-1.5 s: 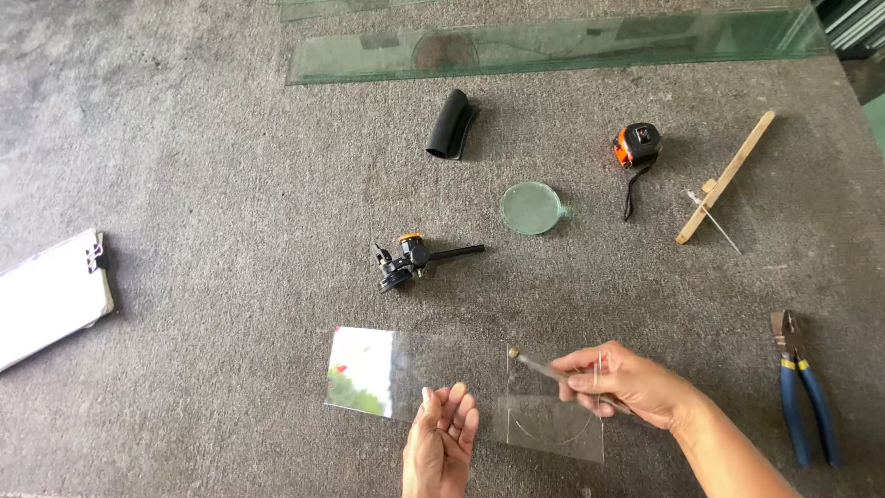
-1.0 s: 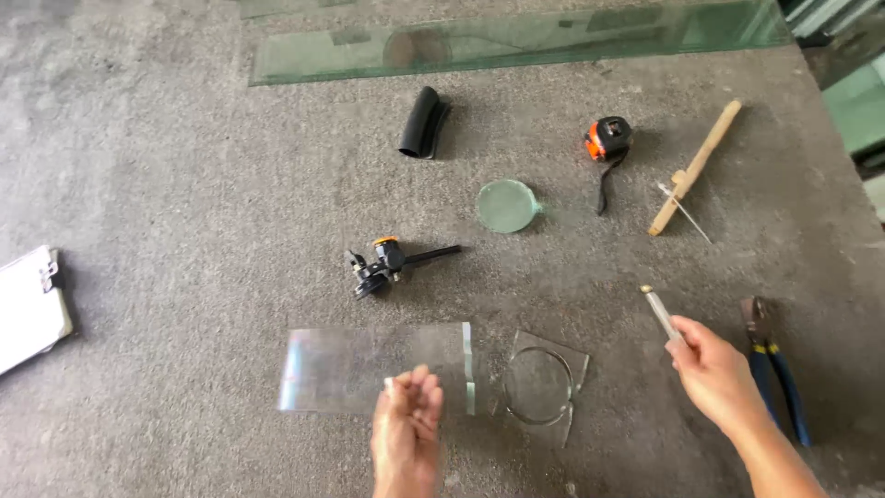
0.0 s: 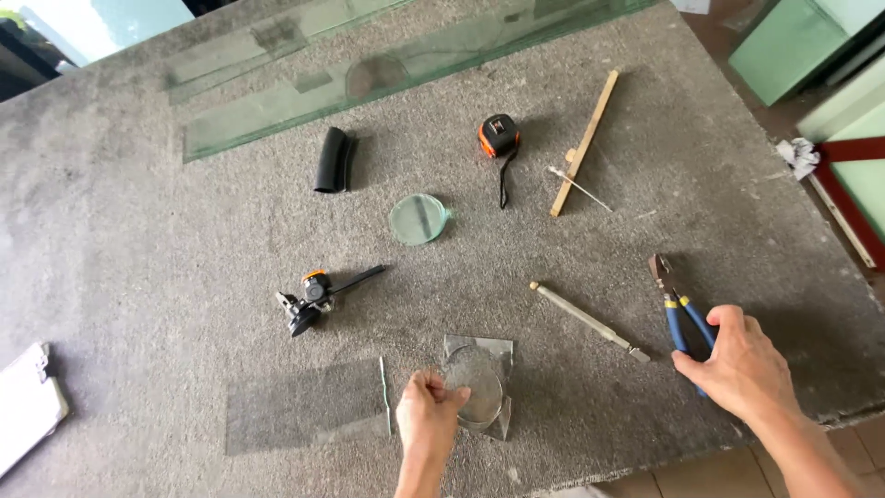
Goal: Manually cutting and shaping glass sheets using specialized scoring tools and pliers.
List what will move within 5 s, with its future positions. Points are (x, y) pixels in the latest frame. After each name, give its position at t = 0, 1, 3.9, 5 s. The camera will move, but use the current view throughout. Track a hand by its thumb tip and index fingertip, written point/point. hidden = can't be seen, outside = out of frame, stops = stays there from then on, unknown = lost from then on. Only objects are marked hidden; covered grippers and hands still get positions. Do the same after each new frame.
rectangular clear glass sheet: (307, 405) (307, 405) (311, 416) (368, 400)
pen-style glass cutter with brass end: (590, 321) (590, 321) (590, 321) (599, 304)
thin clear glass disc: (473, 385) (405, 221) (423, 223) (423, 223)
left hand: (467, 392)/(443, 391) (396, 220)/(385, 210) (284, 439)/(249, 428) (305, 326)/(290, 331)
right hand: (679, 359)/(720, 319) (684, 459)/(720, 457) unknown

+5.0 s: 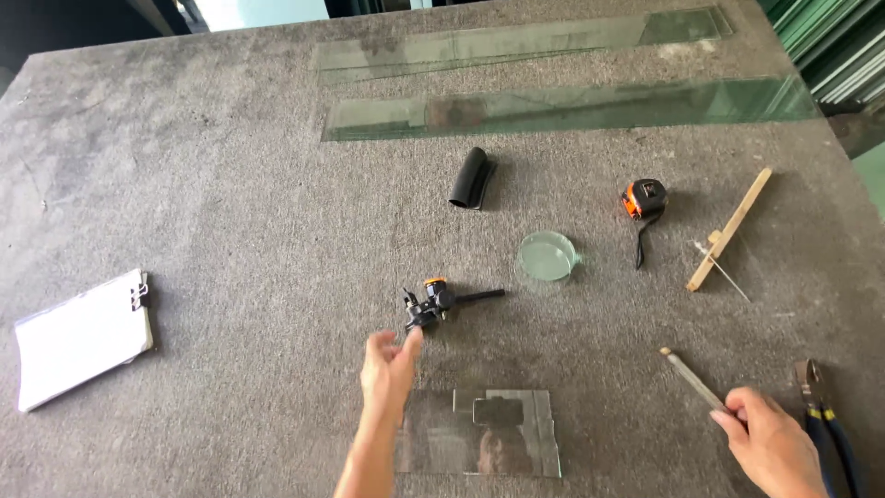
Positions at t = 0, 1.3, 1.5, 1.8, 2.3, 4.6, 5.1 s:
pen-style glass cutter with brass end: (708, 394) (758, 385) stops
black circle cutter with amber knob: (438, 302) (524, 451) outside outside (556, 488) outside (552, 448)
left hand: (419, 338)/(392, 337) (501, 475)/(486, 438) outside/(516, 478) outside outside/(529, 449) unknown
right hand: (717, 416)/(739, 405) (570, 457)/(576, 440) outside/(617, 493) outside (615, 488)/(624, 479) outside (624, 433)/(627, 421)

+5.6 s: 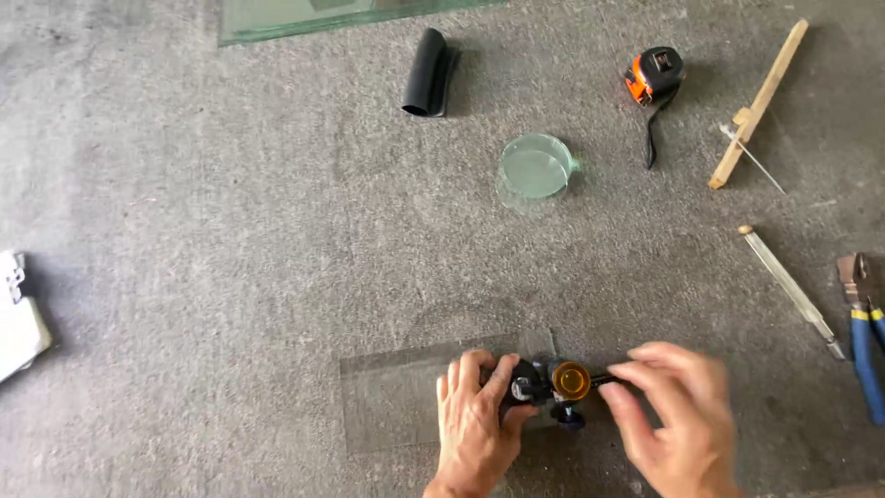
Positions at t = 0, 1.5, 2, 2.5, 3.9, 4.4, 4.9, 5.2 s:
black circle cutter with amber knob: (560, 387) (632, 381) stops
thin oil swab with white tip: (752, 159) (752, 159) (778, 152) outside hidden hidden hidden (566, 418)
right hand: (605, 379)/(617, 359) (673, 313)/(675, 318) (808, 183)/(808, 185) outside unknown

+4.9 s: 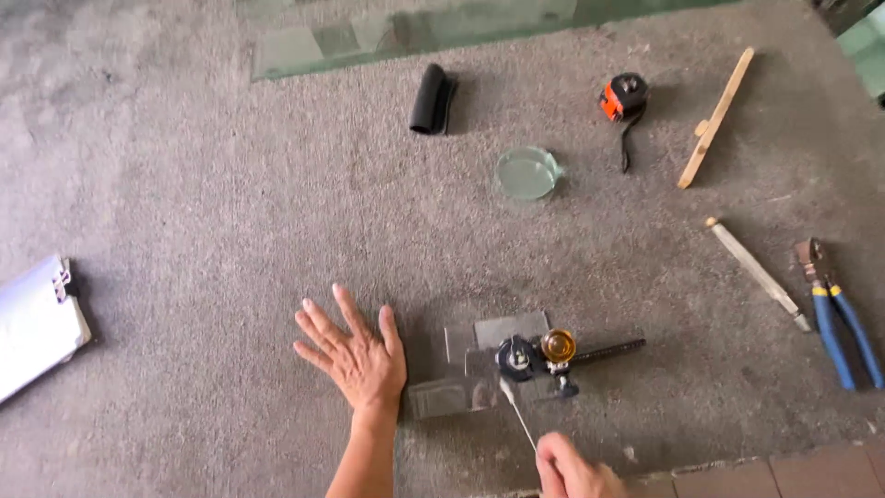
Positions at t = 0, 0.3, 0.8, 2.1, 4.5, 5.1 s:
black circle cutter with amber knob: (556, 358) (556, 358) (556, 358) (556, 358) hidden (514, 377)
thin oil swab with white tip: hidden (509, 393) (523, 420) (569, 316) (719, 159) (719, 159)
left hand: (385, 315)/(334, 292) (389, 303)/(340, 282) (388, 300)/(341, 279) (384, 304)/(334, 286) (403, 305)/(350, 292) (397, 367)/(303, 324)

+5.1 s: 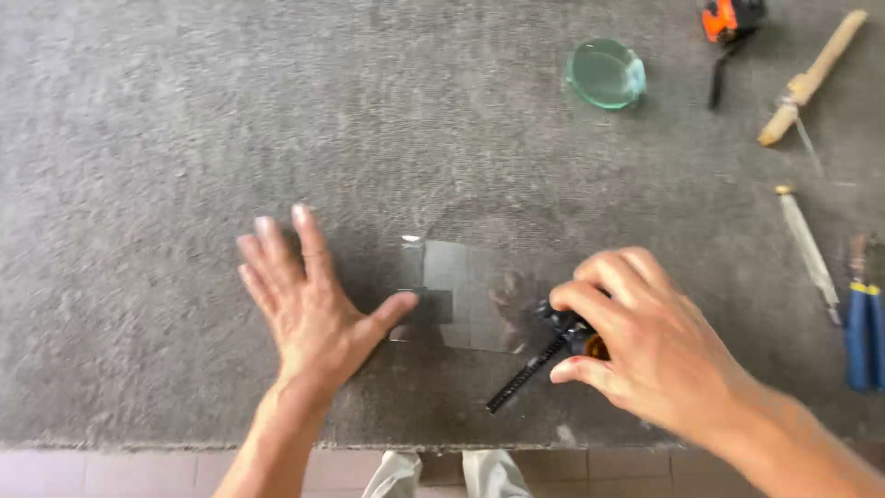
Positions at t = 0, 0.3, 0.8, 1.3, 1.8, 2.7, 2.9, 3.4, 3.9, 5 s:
pen-style glass cutter with brass end: (810, 255) (810, 255) (810, 255) (810, 255) (810, 255) (810, 255) (810, 255) (831, 266) (709, 374) (711, 454)
black circle cutter with amber knob: (570, 339) (537, 359) (592, 274) (638, 299) (633, 340) (624, 374) (582, 365) (664, 315) (537, 199) (542, 209)
left hand: (408, 299)/(290, 209) (412, 312)/(290, 216) (416, 313)/(294, 217) (411, 316)/(299, 214) (408, 319)/(302, 216) (600, 381)/(592, 309) (569, 365)/(561, 312) (649, 328)/(647, 289) (523, 219)/(494, 174) (415, 266)/(373, 214)
right hand: (560, 364)/(570, 308) (538, 375)/(481, 302) (554, 266)/(588, 174) (656, 290)/(739, 249) (654, 351)/(737, 350) (620, 347)/(628, 321) (614, 347)/(622, 320) (839, 287)/(867, 265) (734, 386)/(744, 370) (676, 438)/(669, 424)

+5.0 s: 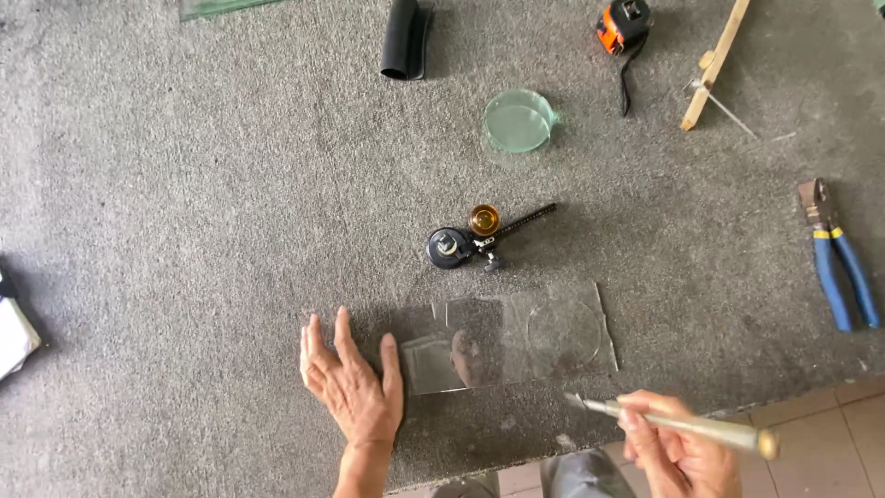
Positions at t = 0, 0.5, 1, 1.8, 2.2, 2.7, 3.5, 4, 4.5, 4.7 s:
rectangular clear glass sheet: (501, 340) (501, 340) (501, 340) (501, 340) (501, 340) (501, 340) (501, 340) (517, 333) (545, 337) (541, 342)
pen-style glass cutter with brass end: (673, 422) (597, 439) (578, 437) (579, 451) (621, 413) (574, 348) (600, 364) (661, 437) (598, 393) (596, 393)
left hand: (382, 339)/(336, 311) (405, 344)/(340, 311) (403, 341)/(338, 309) (408, 362)/(365, 347) (470, 409)/(446, 384) (402, 375)/(345, 356) (474, 405)/(486, 404) (477, 360)/(487, 364) (504, 355)/(517, 366) (518, 352)/(544, 384)
right hand: (634, 420)/(629, 407) (567, 412)/(568, 405) (549, 406)/(560, 408) (565, 427)/(582, 438) (594, 390)/(592, 392) (535, 324)/(547, 338) (577, 352)/(583, 359) (644, 434)/(647, 437) (577, 358)/(585, 395) (574, 363)/(583, 398)

